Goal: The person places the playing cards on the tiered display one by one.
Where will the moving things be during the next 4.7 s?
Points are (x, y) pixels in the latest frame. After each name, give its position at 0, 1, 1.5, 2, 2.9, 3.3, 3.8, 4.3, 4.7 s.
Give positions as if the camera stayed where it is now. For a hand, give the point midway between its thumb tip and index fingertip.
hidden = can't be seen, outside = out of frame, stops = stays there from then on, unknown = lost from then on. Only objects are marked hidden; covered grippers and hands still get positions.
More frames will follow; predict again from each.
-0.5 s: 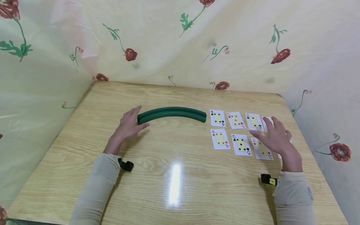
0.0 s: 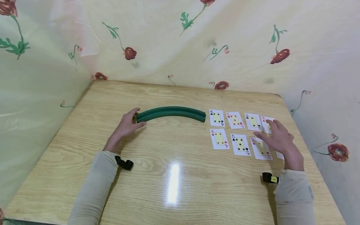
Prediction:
three of diamonds playing card: (269, 124) (269, 124) (269, 124) (268, 124) (270, 124) (272, 124) (274, 123) (276, 124) (277, 124)
right hand: (268, 125) (273, 126) (271, 128) (272, 127) (273, 127) (275, 124) (278, 123) (282, 121) (288, 118)

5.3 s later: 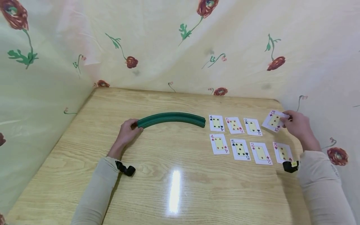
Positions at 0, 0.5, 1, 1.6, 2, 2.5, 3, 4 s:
three of diamonds playing card: (275, 121) (257, 113) (241, 110) (225, 107) (211, 104) (194, 104) (180, 106) (152, 111)
right hand: (287, 116) (269, 108) (253, 106) (235, 103) (222, 99) (205, 99) (190, 101) (160, 105)

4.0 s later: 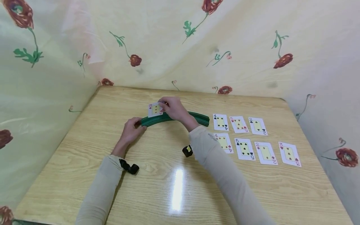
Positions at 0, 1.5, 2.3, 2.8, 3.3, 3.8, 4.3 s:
three of diamonds playing card: (156, 109) (149, 111) stops
right hand: (164, 104) (160, 104) (176, 107) (190, 106) (205, 107) (225, 110) (242, 117)

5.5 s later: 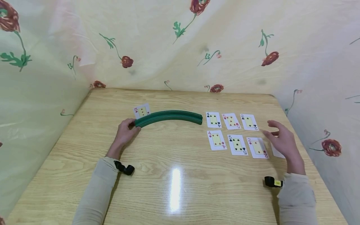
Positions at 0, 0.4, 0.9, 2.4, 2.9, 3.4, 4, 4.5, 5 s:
three of hearts playing card: (277, 149) (277, 149) (280, 148) (281, 148) (286, 146) (287, 138) (274, 131) (257, 122) (243, 119)
right hand: (272, 126) (283, 134) (284, 143) (286, 147) (293, 141) (301, 133) (287, 126) (270, 118) (255, 114)

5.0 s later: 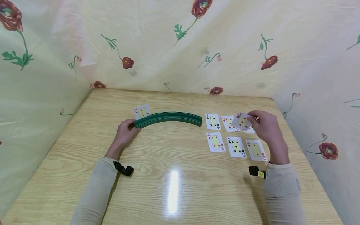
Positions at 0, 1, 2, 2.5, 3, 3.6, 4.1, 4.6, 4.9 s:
three of hearts playing card: (242, 121) (212, 116) (187, 115) (175, 117) (163, 116) (149, 118) (146, 119) stops
right hand: (254, 117) (222, 112) (196, 111) (184, 113) (172, 113) (157, 114) (153, 116) (152, 115) (154, 112)

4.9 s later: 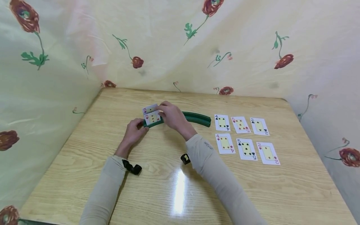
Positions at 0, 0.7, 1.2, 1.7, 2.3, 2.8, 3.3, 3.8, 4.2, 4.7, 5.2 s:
right hand: (163, 112) (182, 115) (199, 118) (221, 119) (248, 121) (258, 125) (262, 126) (261, 127) stops

